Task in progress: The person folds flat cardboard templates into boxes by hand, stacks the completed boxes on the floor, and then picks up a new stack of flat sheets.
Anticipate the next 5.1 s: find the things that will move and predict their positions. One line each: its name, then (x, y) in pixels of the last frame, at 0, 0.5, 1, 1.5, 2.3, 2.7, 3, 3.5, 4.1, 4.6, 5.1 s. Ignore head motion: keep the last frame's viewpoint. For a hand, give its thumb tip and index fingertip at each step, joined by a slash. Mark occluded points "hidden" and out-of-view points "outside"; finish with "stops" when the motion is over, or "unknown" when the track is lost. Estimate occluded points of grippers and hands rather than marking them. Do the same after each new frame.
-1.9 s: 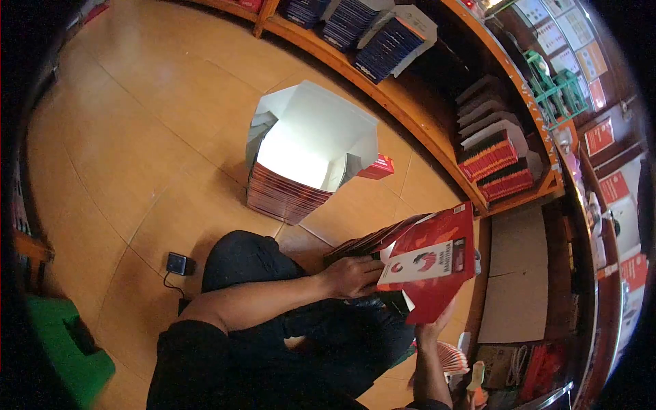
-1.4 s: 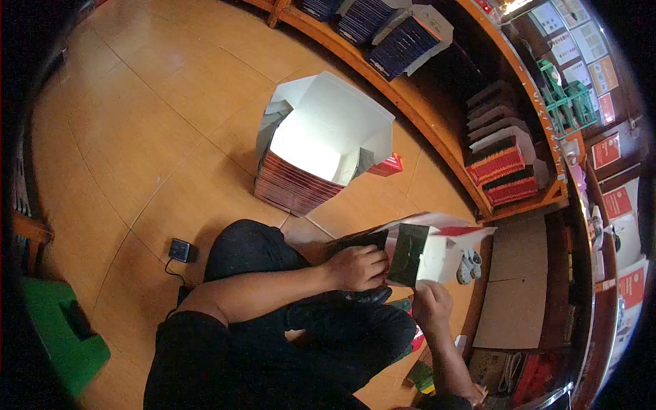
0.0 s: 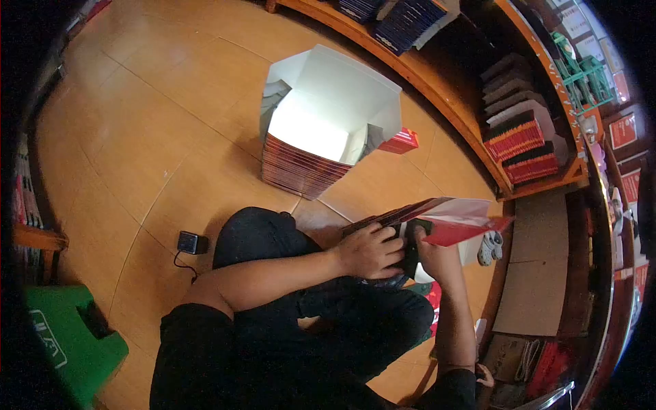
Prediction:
red folded cardboard box: (446, 241) (443, 240) (446, 230) (431, 227) (418, 230) (435, 234) (425, 230) hidden hidden hidden hidden
red folded cardboard box: hidden hidden hidden (489, 257) (457, 243) (504, 249) (473, 246) (444, 234) (448, 241) (453, 237) (453, 236)
stack of nested red boxes: (377, 241) (382, 238) (398, 225) (410, 253) (408, 244) (427, 252) (415, 246) (396, 244) (393, 247) (398, 241) (405, 242)
left hand: (396, 273)/(395, 256) (400, 272)/(399, 239) (396, 246)/(401, 226) (411, 198)/(397, 211) (394, 218)/(384, 223) (408, 235)/(400, 237) (411, 252)/(404, 247) (402, 263)/(402, 252) (405, 270)/(405, 260) (403, 263)/(405, 246) (405, 263)/(407, 241)
right hand: (418, 229)/(418, 228) (413, 230)/(414, 223) (471, 234)/(469, 230) (459, 251)/(454, 247) (433, 235)/(440, 235) (484, 258)/(489, 251) (458, 280)/(462, 273) (449, 264)/(446, 260) (418, 269)/(421, 269) (418, 249)/(423, 258) (414, 250)/(419, 259)

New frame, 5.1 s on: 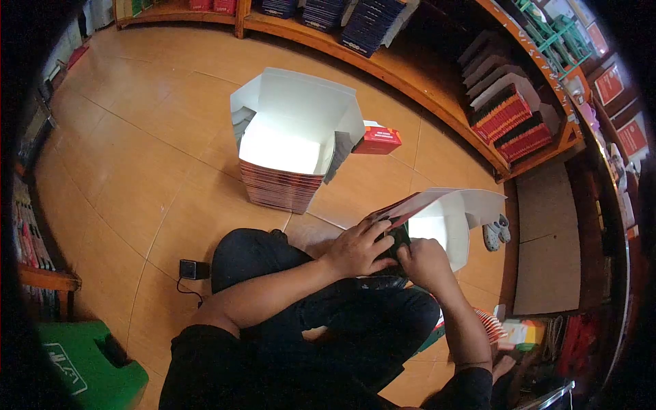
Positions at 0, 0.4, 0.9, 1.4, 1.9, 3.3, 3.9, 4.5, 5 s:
red folded cardboard box: (436, 228) (433, 236) (429, 234) (419, 230) (421, 215) hidden hidden hidden hidden
red folded cardboard box: (377, 139) (377, 139) (377, 139) (377, 139) (377, 139) (426, 213) (424, 215) (428, 203) (432, 203)
stack of nested red boxes: (387, 241) (396, 246) (398, 242) (399, 238) (410, 233) (372, 234) (373, 238) (389, 230) (411, 222)
left hand: (392, 262)/(389, 240) (392, 262)/(386, 241) (402, 232)/(386, 229) (389, 225)/(373, 225) (387, 215)/(377, 226) (385, 256)/(383, 249) (383, 265)/(382, 254) (382, 258)/(383, 226) (402, 196)/(385, 178)
right hand: (398, 248)/(407, 256) (462, 225)/(466, 223) (448, 237)/(453, 234) (448, 244)/(447, 236) (424, 170)/(423, 165) (428, 252)/(426, 248) (412, 260)/(410, 252) (404, 222)/(407, 226) (453, 213)/(454, 221)

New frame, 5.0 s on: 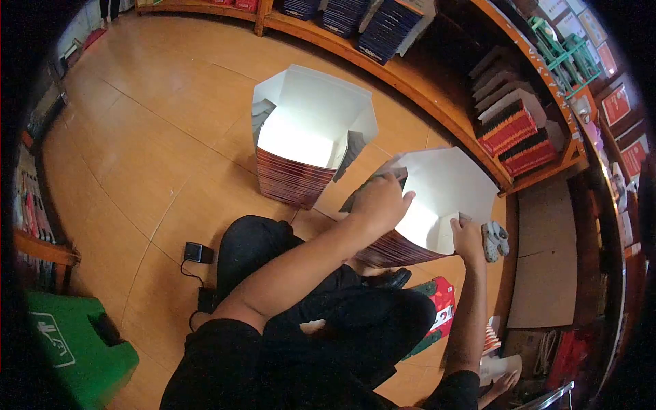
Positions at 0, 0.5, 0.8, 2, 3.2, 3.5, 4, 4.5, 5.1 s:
red folded cardboard box: (436, 205) (419, 214) (414, 217) hidden hidden hidden hidden hidden hidden
stack of nested red boxes: (305, 139) (305, 139) (305, 139) (295, 133) (255, 112) (255, 89) (254, 77) stops
stack of nested red boxes: (415, 220) (408, 225) (403, 227) (377, 190) (359, 150) (321, 143) (308, 134) stops
left hand: (408, 193)/(393, 176) (386, 198)/(381, 199) (384, 199)/(379, 202) (258, 137)/(262, 134) (234, 137)/(225, 136) (249, 120)/(237, 122) (226, 191)/(237, 176) outside (410, 191)/(444, 218)
right hand: (454, 216)/(455, 224) (445, 226)/(444, 229) (440, 228)/(441, 231) (411, 212)/(403, 213) (404, 151)/(396, 153) (364, 147)/(365, 148) (390, 241)/(391, 235) (399, 321)/(415, 307) (404, 321)/(416, 303)

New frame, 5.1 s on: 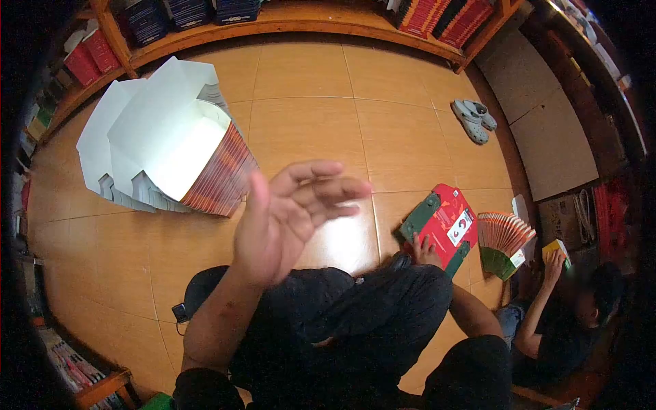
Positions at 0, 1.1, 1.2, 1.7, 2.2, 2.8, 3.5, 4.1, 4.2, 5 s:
stack of flat box templates: (441, 228) (436, 216) (427, 210) (373, 191) (364, 192) (338, 193) (340, 191) (356, 182) (356, 182) (423, 224)
left hand: (241, 168)/(334, 161) (397, 203)/(387, 193) (394, 203)/(383, 194) (339, 201)/(324, 198) (334, 206)/(315, 199) (282, 161)/(290, 145) (307, 181)/(299, 170) (300, 182)/(286, 164) (301, 183)/(285, 163) (318, 176)/(317, 176)
right hand: (418, 257)/(420, 232) (450, 222)/(470, 232) (447, 214)/(464, 220) (404, 182)/(399, 187) (399, 178)/(399, 174) (389, 208)/(397, 200) (375, 190)/(387, 175) (396, 188)/(400, 179) (394, 189)/(398, 179) (457, 232)/(460, 227)

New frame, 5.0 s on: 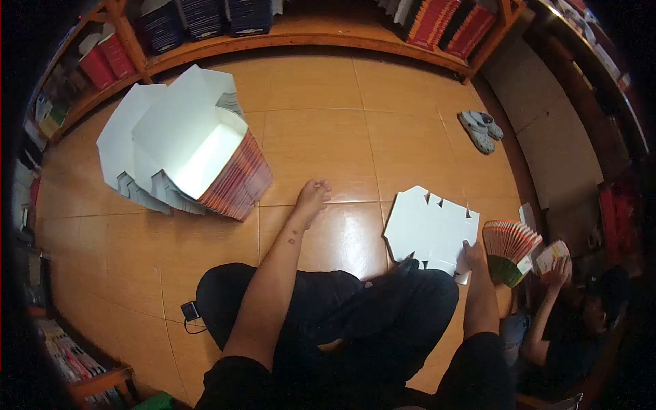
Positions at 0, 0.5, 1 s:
stack of flat box templates: (430, 232) (436, 245) (439, 245)
left hand: (329, 183)/(327, 184) (356, 220)/(356, 219) (400, 249)/(398, 248)
right hand: (464, 241)/(467, 236) (466, 261)/(472, 263) (472, 257)/(474, 257)

